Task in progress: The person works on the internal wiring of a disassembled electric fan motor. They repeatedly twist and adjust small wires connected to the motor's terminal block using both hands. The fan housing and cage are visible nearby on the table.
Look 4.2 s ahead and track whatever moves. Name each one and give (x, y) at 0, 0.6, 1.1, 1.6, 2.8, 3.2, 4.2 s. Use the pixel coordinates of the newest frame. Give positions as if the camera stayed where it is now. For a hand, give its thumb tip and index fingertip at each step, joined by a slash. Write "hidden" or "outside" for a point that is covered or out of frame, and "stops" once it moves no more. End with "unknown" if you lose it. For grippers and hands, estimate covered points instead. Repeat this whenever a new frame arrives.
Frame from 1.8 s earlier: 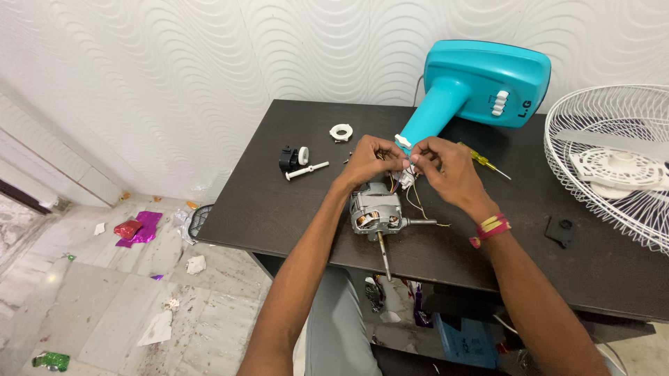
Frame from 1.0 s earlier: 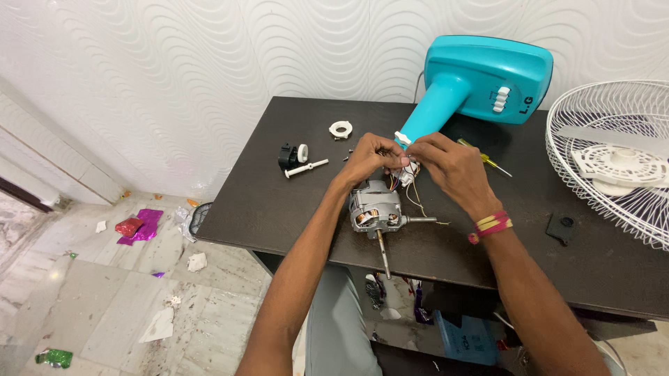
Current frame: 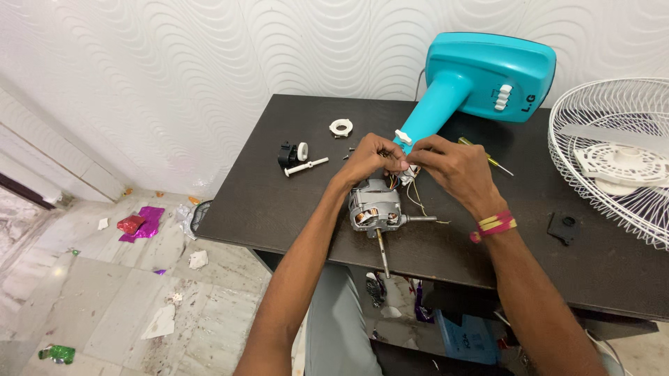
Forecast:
right hand: (416, 162)/(413, 156) (417, 152)/(419, 152) (415, 159)/(411, 167) (421, 147)/(420, 140) (412, 157)/(406, 163) (407, 166)/(412, 158) (417, 158)/(412, 152)

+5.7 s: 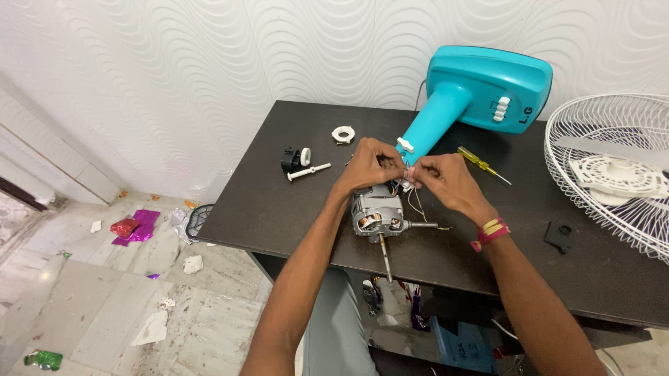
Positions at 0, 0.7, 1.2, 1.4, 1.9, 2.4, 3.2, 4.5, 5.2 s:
right hand: (411, 170)/(413, 181) (411, 172)/(412, 165) (412, 173)/(415, 180) (411, 171)/(414, 179) (414, 173)/(412, 167) (414, 172)/(414, 165) (419, 158)/(416, 176) (414, 171)/(415, 166) (414, 167)/(413, 173)

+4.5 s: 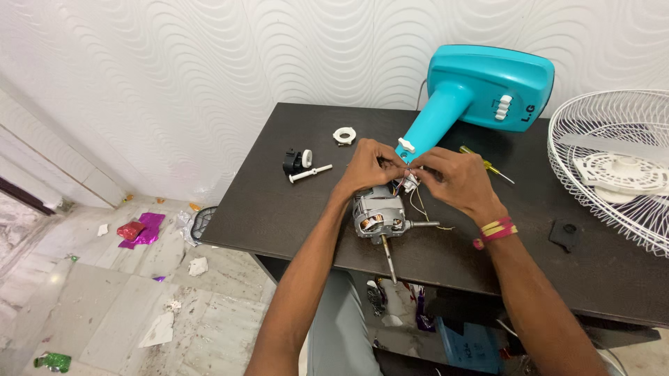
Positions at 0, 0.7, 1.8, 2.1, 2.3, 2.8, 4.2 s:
left hand: (404, 173)/(406, 166) (402, 172)/(405, 167) (404, 172)/(406, 167) (405, 173)/(404, 167) (405, 174)/(404, 167) (407, 173)/(406, 167) (396, 161)/(398, 154)
right hand: (414, 171)/(415, 166) (414, 167)/(414, 173) (414, 173)/(413, 170) (413, 172)/(414, 165) (412, 172)/(414, 164) (413, 170)/(416, 165) (433, 218)/(435, 218)

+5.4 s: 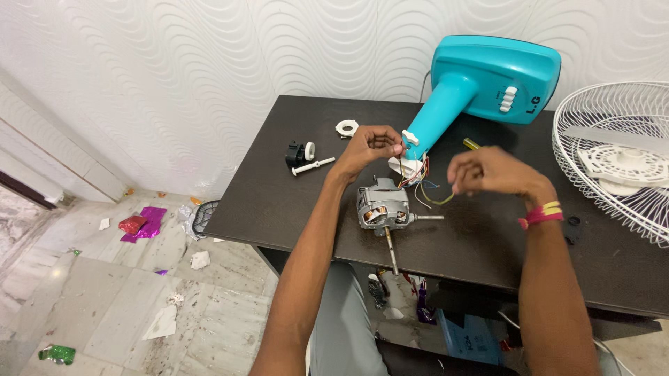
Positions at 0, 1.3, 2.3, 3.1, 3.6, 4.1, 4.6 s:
left hand: (401, 151)/(402, 146) (400, 164)/(403, 157) (417, 159)/(421, 150) (412, 163)/(417, 147) (411, 150)/(414, 146) (414, 149)/(416, 149) (415, 148)/(417, 151)
right hand: (465, 189)/(454, 185) (451, 131)/(450, 131) (428, 148)/(427, 142) (423, 171)/(423, 164) (454, 137)/(449, 133) (426, 153)/(429, 135) (426, 153)/(431, 139)

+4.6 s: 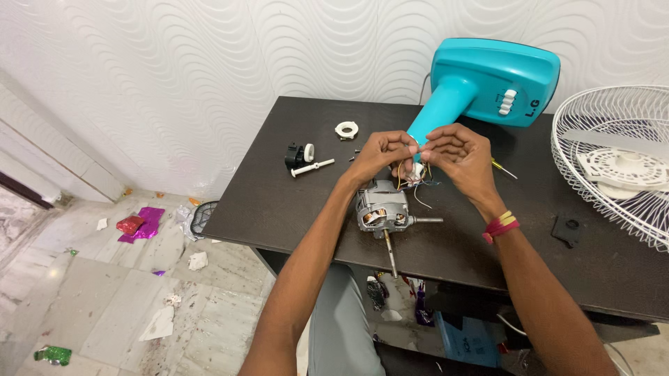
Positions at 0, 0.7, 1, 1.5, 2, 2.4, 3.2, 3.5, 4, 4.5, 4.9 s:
left hand: (414, 148)/(415, 152) (415, 151)/(414, 157) (417, 153)/(417, 158) (414, 151)/(420, 153) (414, 154)/(415, 161) (412, 154)/(411, 165) (412, 152)/(413, 159) (412, 153)/(414, 159) (415, 159)/(415, 160) (414, 159)/(411, 159) (413, 154)/(415, 155)
right hand: (425, 154)/(429, 139) (420, 153)/(425, 130) (426, 148)/(428, 132) (438, 145)/(438, 132) (422, 157)/(423, 148) (424, 152)/(421, 154) (418, 161)/(418, 145) (419, 155)/(422, 146) (423, 154)/(424, 153) (425, 153)/(425, 152) (424, 149)/(424, 146)

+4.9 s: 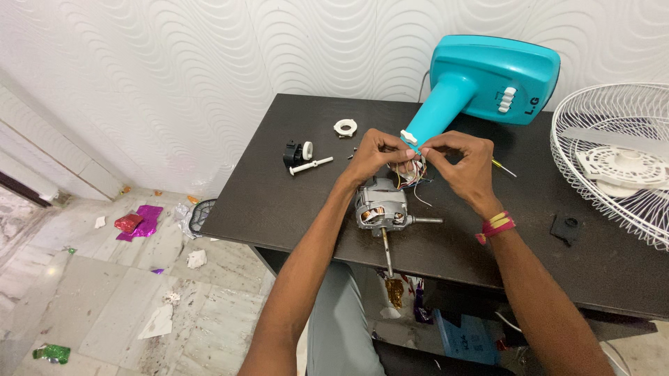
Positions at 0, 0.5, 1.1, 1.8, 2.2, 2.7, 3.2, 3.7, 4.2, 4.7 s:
right hand: (424, 149)/(424, 146) (427, 147)/(426, 143) (422, 155)/(422, 149) (423, 156)/(424, 157) (429, 150)/(420, 164) (418, 158)/(420, 152) (420, 153)/(426, 153) (426, 149)/(426, 149) (422, 154)/(425, 151) (418, 155)/(422, 159)

